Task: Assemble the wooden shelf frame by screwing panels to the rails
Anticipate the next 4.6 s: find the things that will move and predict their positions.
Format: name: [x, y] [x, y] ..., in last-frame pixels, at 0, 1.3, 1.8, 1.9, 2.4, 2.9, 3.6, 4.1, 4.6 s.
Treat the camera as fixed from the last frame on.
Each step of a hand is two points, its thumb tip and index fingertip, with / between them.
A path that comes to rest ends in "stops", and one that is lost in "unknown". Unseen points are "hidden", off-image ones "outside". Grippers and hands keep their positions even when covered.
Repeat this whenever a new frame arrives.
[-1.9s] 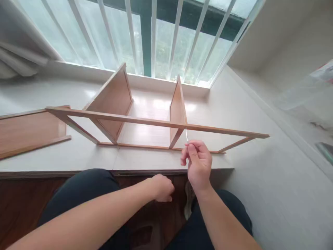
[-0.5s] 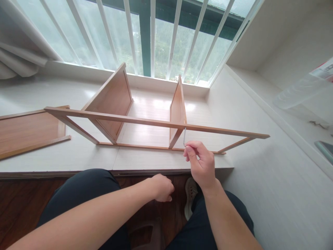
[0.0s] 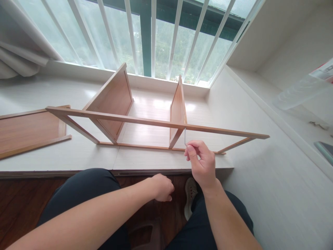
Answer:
small metal hex key: [185, 138] [187, 137] [186, 137] [185, 137] [185, 137] [184, 137] [183, 136] [184, 137] [176, 140]
right hand: [189, 148]/[186, 148] [193, 147]/[191, 143] [191, 148]/[190, 146] [190, 148]/[189, 147] [188, 148]/[186, 148] [186, 145]/[185, 147] [180, 145]/[180, 147] [179, 144]/[178, 148] [175, 152]/[173, 156]

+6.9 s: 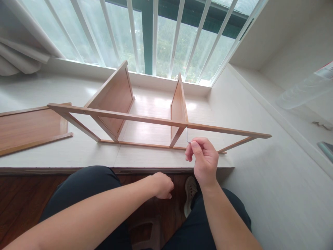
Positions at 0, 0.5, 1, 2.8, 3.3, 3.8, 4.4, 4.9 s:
right hand: [194, 143]/[191, 146] [192, 143]/[189, 146] [191, 143]/[189, 145] [188, 141]/[184, 149] [187, 142]/[187, 150] [189, 140]/[182, 152] [186, 143]/[180, 148] [185, 141]/[179, 148]

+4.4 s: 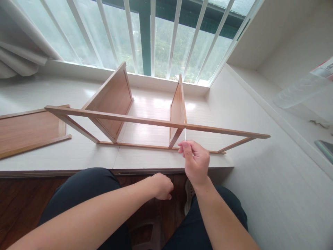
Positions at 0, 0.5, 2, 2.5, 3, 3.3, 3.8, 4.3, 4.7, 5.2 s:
right hand: [185, 143]/[179, 149] [183, 142]/[178, 149] [180, 142]/[181, 155] [183, 139]/[178, 156] [193, 136]/[190, 153] [183, 140]/[181, 154] [184, 140]/[180, 154] [184, 138]/[180, 155] [184, 138]/[183, 155] [188, 137]/[183, 154]

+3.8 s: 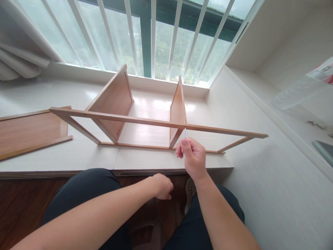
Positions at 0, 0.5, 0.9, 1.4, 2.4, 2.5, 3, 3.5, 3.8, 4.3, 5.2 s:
right hand: [184, 140]/[180, 154] [184, 139]/[181, 155] [185, 138]/[183, 155] [188, 138]/[183, 155] [187, 134]/[188, 152] [188, 134]/[188, 151] [188, 131]/[190, 151] [188, 133]/[187, 152] [190, 133]/[189, 152] [191, 131]/[190, 151] [186, 131]/[184, 150]

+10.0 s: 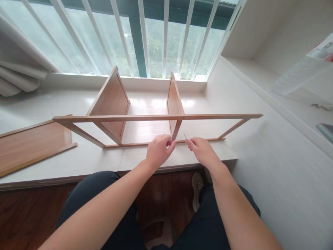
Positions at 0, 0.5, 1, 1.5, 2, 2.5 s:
small metal hex key: [185, 137] [180, 146] [181, 156] [181, 158] [179, 157] hidden
wooden shelf frame with two panels: [155, 117] [159, 116] [162, 125] [162, 126] [168, 127] [165, 128]
left hand: [176, 145]/[172, 151] [167, 144]/[171, 141] [165, 150]/[169, 153] [165, 151]/[170, 154] [164, 159]/[169, 155] [163, 178]/[163, 176]
right hand: [184, 139]/[190, 151] [181, 148]/[181, 151] [182, 158]/[183, 162] [182, 160]/[182, 163] [180, 160]/[180, 165] [172, 163]/[173, 169]

